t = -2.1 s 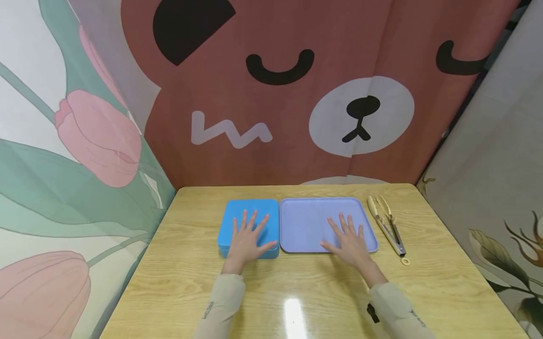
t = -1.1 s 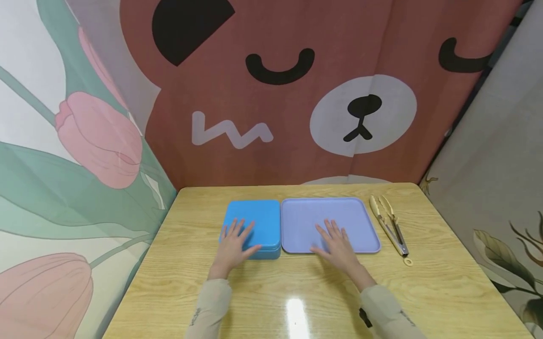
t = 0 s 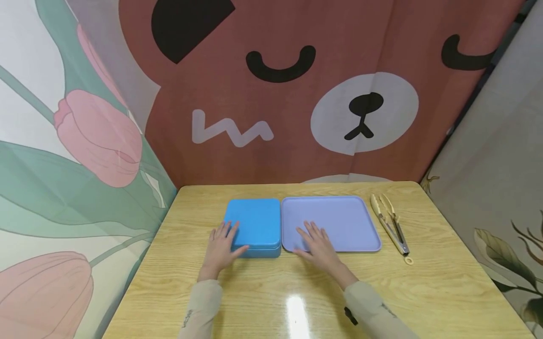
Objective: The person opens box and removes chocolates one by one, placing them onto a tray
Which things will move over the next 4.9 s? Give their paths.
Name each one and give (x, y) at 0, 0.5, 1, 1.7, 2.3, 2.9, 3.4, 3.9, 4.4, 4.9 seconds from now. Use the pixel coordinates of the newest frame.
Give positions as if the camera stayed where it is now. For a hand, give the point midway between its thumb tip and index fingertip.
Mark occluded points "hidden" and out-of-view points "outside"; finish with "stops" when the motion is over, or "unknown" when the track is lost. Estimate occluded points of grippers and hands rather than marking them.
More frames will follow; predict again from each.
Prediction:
right hand: (297, 240) (291, 242) (286, 243) (280, 242) (276, 242) (277, 238) stops

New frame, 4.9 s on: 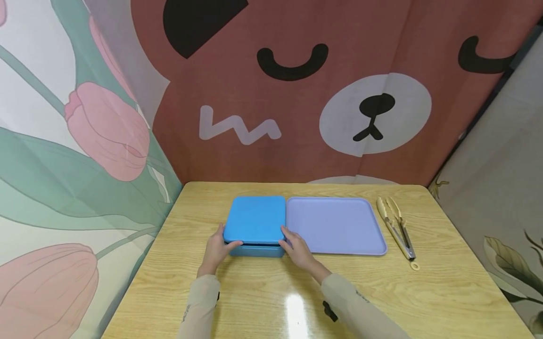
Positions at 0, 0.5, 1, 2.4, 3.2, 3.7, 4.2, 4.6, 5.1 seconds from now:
blue square box lid: (255, 219) (256, 218) (252, 217) (242, 217) (236, 216) (227, 217) (213, 215) (204, 217) (192, 220)
left hand: (233, 233) (233, 232) (230, 231) (213, 230) (208, 230) (199, 232) (185, 232) (175, 234) (164, 236)
right hand: (282, 234) (282, 232) (279, 232) (269, 235) (271, 237) (279, 238) (281, 242) stops

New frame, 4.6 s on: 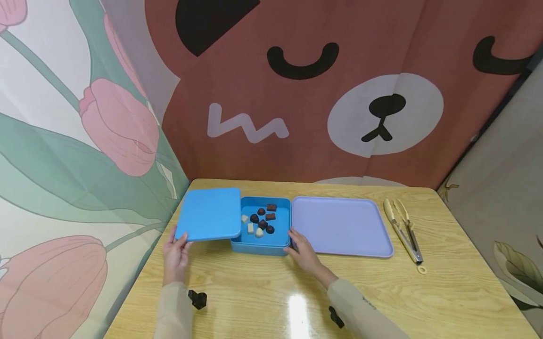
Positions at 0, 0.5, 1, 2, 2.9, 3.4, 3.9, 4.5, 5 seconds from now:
blue square box lid: (210, 214) (199, 216) (194, 224) (202, 226) (208, 224) stops
left hand: (182, 230) (171, 231) (166, 235) (174, 237) (177, 239) (175, 243) (174, 242) (198, 225) (228, 222)

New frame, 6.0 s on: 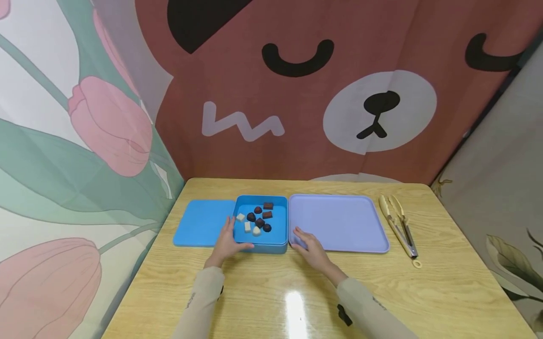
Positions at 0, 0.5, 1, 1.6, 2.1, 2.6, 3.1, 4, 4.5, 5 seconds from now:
right hand: (295, 238) (298, 239) (304, 240) (322, 240) (340, 243) (360, 243) (377, 243) (406, 243) (412, 244) (409, 246)

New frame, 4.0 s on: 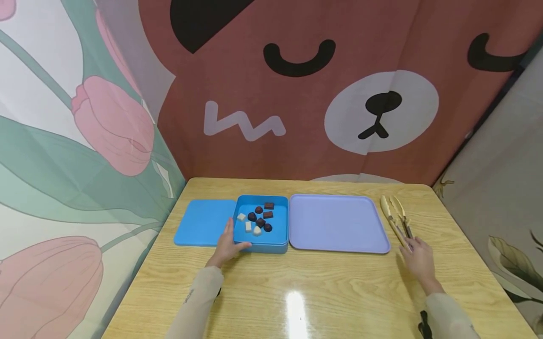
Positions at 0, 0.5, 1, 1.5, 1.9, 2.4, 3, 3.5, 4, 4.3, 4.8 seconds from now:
right hand: (407, 244) (413, 245) (410, 247) (410, 247) (412, 247) (410, 251) (411, 255) (414, 245) (412, 250) stops

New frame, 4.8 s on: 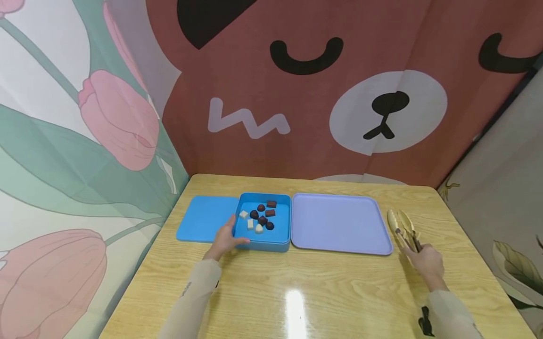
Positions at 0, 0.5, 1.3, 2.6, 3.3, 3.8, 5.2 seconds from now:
yellow-tipped metal tongs: (407, 236) (403, 236) (402, 231) (388, 228) (372, 224) (360, 221) (330, 220)
right hand: (415, 254) (413, 247) (413, 243) (401, 239) (385, 234) (371, 229) (341, 228)

